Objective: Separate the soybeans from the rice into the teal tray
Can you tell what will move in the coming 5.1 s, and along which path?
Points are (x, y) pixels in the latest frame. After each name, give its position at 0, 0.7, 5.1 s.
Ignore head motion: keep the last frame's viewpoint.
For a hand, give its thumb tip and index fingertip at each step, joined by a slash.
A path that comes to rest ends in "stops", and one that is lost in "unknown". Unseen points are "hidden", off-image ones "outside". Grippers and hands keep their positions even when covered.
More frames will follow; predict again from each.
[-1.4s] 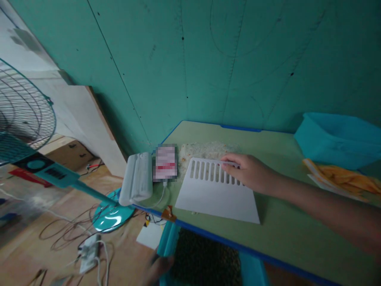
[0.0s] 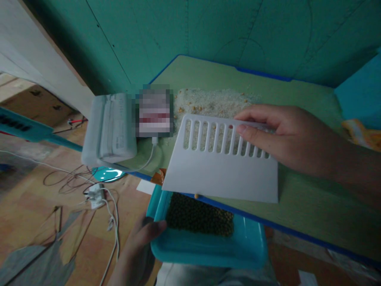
white slotted plastic scraper: (223, 159) (239, 221) (308, 194)
left hand: (166, 218)/(167, 206) (162, 227)/(163, 207) unknown

